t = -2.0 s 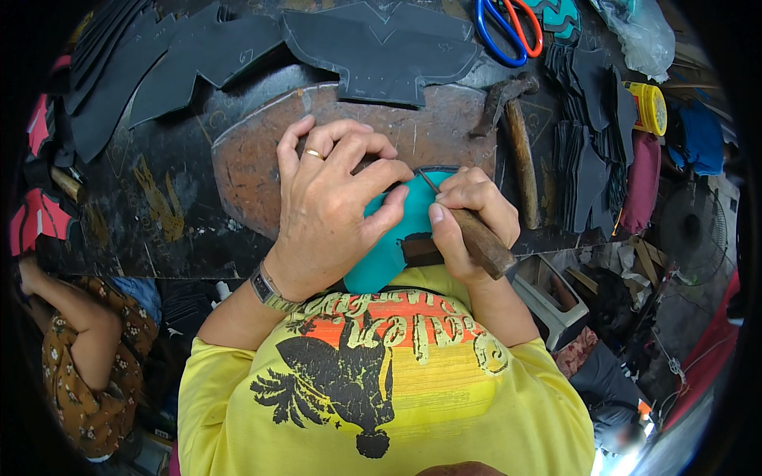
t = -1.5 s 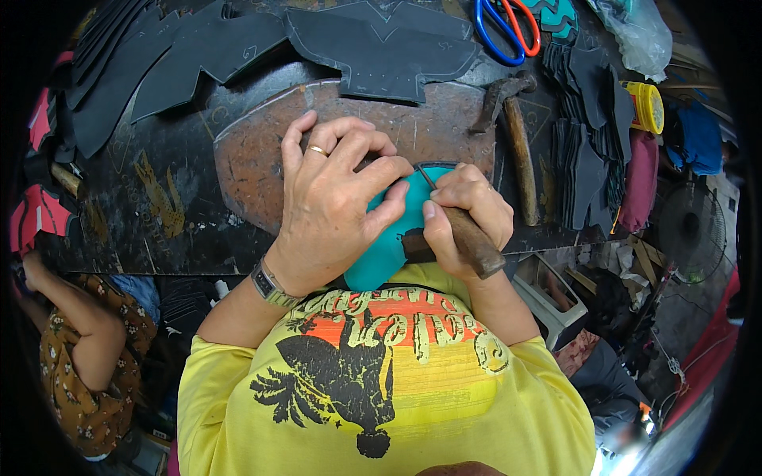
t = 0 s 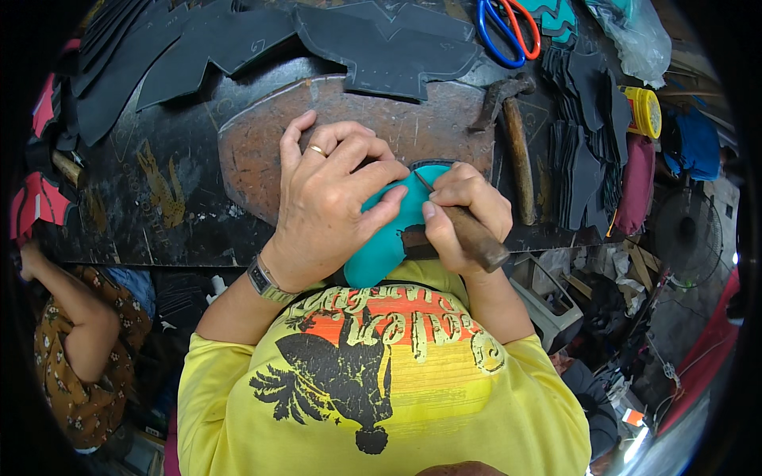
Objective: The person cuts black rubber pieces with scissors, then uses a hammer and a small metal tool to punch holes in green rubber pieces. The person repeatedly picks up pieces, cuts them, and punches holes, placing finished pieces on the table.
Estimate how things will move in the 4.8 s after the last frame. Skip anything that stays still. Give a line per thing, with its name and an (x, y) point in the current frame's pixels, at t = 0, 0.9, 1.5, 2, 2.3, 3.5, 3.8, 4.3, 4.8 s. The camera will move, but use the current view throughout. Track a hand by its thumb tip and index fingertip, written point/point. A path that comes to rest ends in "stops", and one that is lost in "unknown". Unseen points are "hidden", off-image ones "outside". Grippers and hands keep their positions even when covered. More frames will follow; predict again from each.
teal and black shoe piece: (395, 226) (392, 226) (382, 218) (376, 221) (375, 223) (386, 229) stops
wooden-handled awl: (466, 225) (460, 225) (456, 222) (454, 222) (454, 220) (471, 224) (468, 225) (442, 238) (464, 228)
left hand: (389, 191)/(396, 176) (391, 195)/(392, 166) (366, 216)/(357, 180) (359, 175)/(350, 166) (363, 169)/(354, 164) (382, 201)/(404, 179) (384, 204)/(399, 184) stops
right hand: (425, 206)/(437, 199) (422, 201)/(433, 199) (422, 195)/(431, 194) (420, 198)/(433, 200) (419, 195)/(432, 197) (430, 203)/(442, 200) (427, 205)/(440, 201) (414, 212)/(423, 209) (427, 210)/(436, 206)

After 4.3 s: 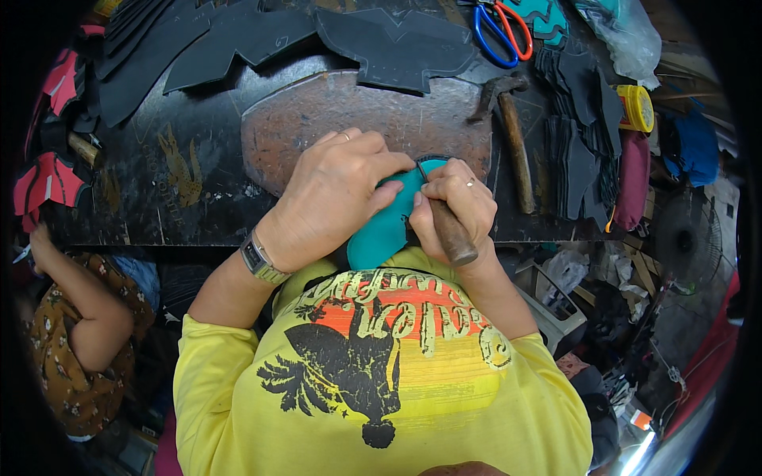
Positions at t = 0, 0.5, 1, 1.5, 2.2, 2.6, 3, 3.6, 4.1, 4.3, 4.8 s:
teal and black shoe piece: (392, 214) (393, 213) (394, 215) (407, 205) (411, 204) (407, 206) (411, 211) (409, 208) (412, 211) stops
wooden-handled awl: (445, 221) (466, 212) (456, 217) (516, 153) (495, 241) (487, 236) (494, 245) (495, 259) (511, 273) (490, 269) (514, 281)
wooden-handled hammer: (513, 131) (513, 131) (513, 131) (509, 120) (483, 178) (476, 178) (478, 186) (474, 203) (489, 204) (467, 203) (491, 208)
left hand: (392, 188)/(402, 166) (394, 188)/(404, 169) (396, 188)/(403, 171) (403, 177)/(409, 160) (402, 178)/(407, 162) (396, 178)/(398, 154) (397, 198)/(404, 186) (393, 201)/(395, 190) (399, 203)/(395, 198) stops
right hand: (418, 198)/(427, 193) (431, 195)/(439, 191) (423, 196)/(432, 192) (504, 137)/(524, 126) (472, 206)/(478, 173) (462, 205)/(473, 162) (462, 216)/(480, 174) (470, 232)/(482, 190) (474, 239)/(489, 193) (468, 245)/(481, 196) (472, 242)/(483, 202)

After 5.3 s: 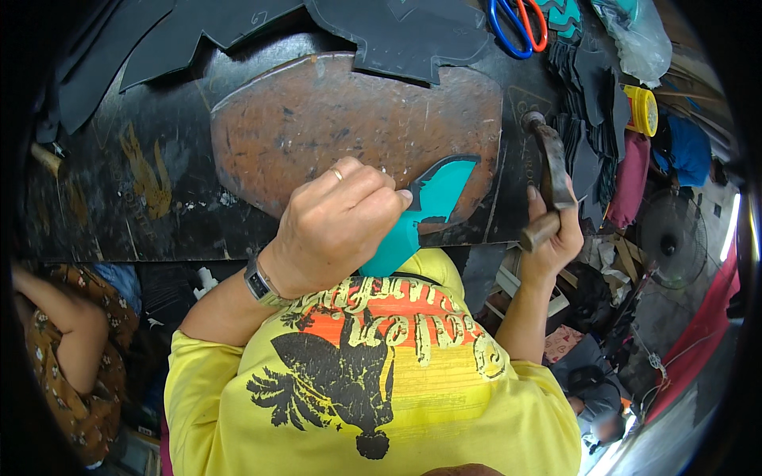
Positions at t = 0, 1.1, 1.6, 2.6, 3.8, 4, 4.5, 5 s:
teal and black shoe piece: (410, 219) (390, 235) (382, 231) (375, 229) (373, 229) stops
wooden-handled awl: (543, 226) (436, 256) (430, 258) (413, 264) (415, 262) (409, 264) (405, 266) (411, 264)
wooden-handled hammer: (551, 169) (524, 163) stops
left hand: (402, 202)/(381, 212) (364, 208)/(366, 189) (355, 207)/(364, 190) (349, 197)/(364, 157) (349, 197)/(370, 161) (344, 197)/(366, 162) (345, 196)/(364, 162) (348, 191)/(367, 156)
right hand: (527, 192)/(553, 169) (405, 249)/(415, 231) (406, 264)/(416, 250) (396, 258)/(396, 249) (396, 257)/(398, 248) (394, 256)/(396, 248) (394, 261)/(392, 247) (393, 261)/(392, 238)

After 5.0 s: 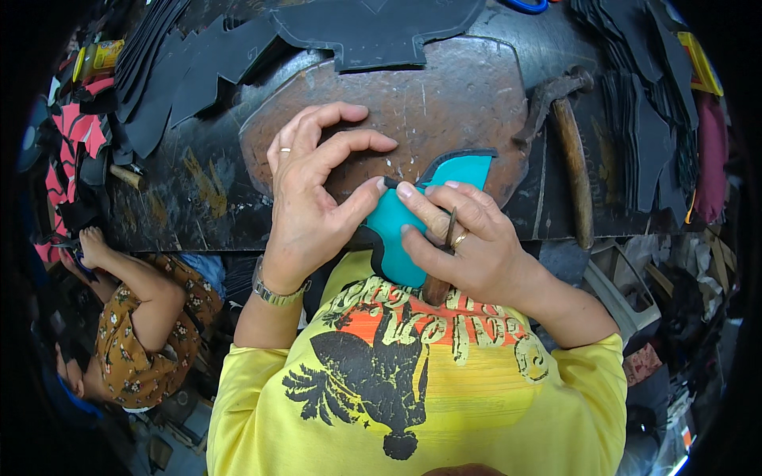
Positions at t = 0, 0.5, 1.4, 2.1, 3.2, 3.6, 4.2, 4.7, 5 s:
teal and black shoe piece: (392, 221) (392, 221) (388, 216) (388, 216) (434, 177) (408, 145) (410, 144) (415, 139) (421, 137)
wooden-handled awl: (443, 259) (439, 258) (426, 253) (412, 250) (592, 176) (539, 292) (545, 292) (572, 308) (586, 299)
wooden-handled hammer: (569, 137) (569, 137) (569, 137) (569, 137) (570, 122) (506, 213) (532, 196) (569, 215) (591, 204)
left hand: (372, 187)/(382, 151) (373, 185)/(386, 150) (372, 184)/(384, 152) (377, 183)/(379, 147) (410, 214)/(402, 223) (386, 172)/(390, 153) (402, 182)/(393, 160) (405, 185)/(417, 168) (400, 183)/(423, 162)
right hand: (425, 256)/(418, 232) (428, 256)/(417, 233) (425, 258)/(410, 227) (420, 242)/(407, 217) (566, 157)/(591, 146) (518, 246)/(525, 203) (499, 233)/(505, 185) (542, 239)/(568, 205) (549, 236)/(577, 203)

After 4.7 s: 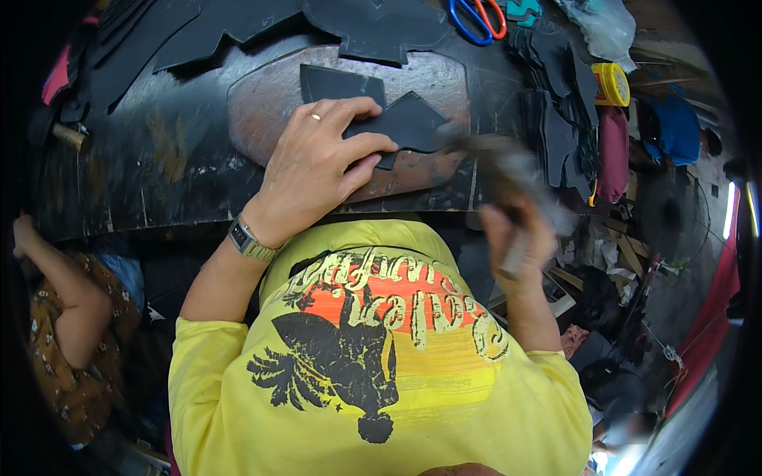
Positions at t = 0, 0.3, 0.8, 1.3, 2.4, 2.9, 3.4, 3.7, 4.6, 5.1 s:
teal and black shoe piece: (383, 123) (388, 121) (386, 129) (378, 122) (373, 106) (366, 102) (369, 96) (348, 102) (357, 100) (360, 98)
wooden-handled awl: (517, 250) (525, 245) (538, 226) (475, 225) (377, 198) (374, 196) (348, 177) (409, 150) (386, 159) (393, 157)
wooden-handled hammer: (506, 176) (520, 170) (537, 154) (441, 173) (501, 134) stops
left hand: (368, 161)/(382, 146) (363, 160)/(387, 141) (365, 155)/(383, 122) (299, 115)/(325, 76) (329, 140)/(337, 98) (333, 138)/(330, 89) (307, 137)/(316, 76) (304, 134)/(314, 73) (324, 133)/(331, 74) (340, 141)/(336, 73)
right hand: (482, 202)/(503, 171) (485, 204)/(508, 173) (503, 185)/(524, 157) (442, 204)/(449, 166) (376, 188)/(370, 174) (376, 184)/(362, 169) (346, 163)/(338, 146) (350, 154)/(368, 126) (369, 151)/(372, 123) (381, 139)/(384, 128)

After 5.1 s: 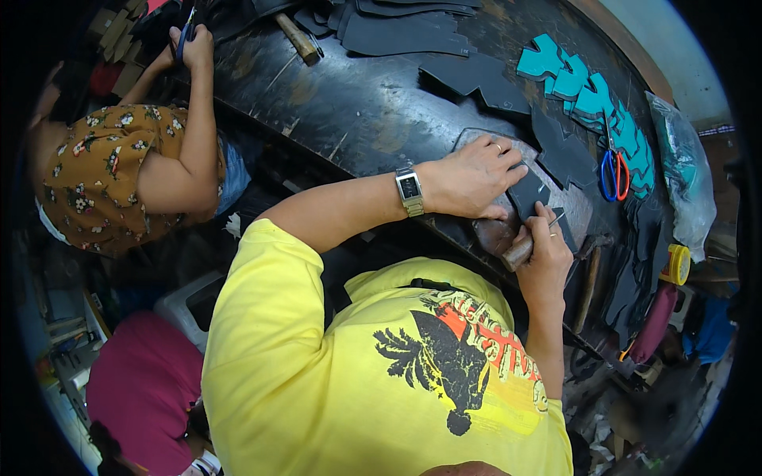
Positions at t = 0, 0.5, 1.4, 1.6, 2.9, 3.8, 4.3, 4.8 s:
teal and black shoe piece: (527, 194) (528, 195) (519, 241) (520, 247) (515, 262) (524, 262) (524, 262) (516, 261)
wooden-handled awl: (525, 245) (530, 247) (598, 269) (575, 271) (564, 277) (556, 279) (548, 280) (591, 295)
left hand: (498, 213)/(522, 168) (500, 214)/(522, 167) (516, 222)/(513, 204) (513, 226)/(509, 207) (504, 248)/(535, 235) (507, 253)/(536, 233) (500, 254)/(532, 233) (511, 254)/(532, 231)
right hand: (524, 229)/(531, 223) (529, 229)/(535, 221) (575, 238)/(580, 237) (554, 243)/(558, 241) (547, 254)/(556, 247) (536, 260)/(547, 255) (529, 252)/(540, 251) (587, 278)/(601, 276)

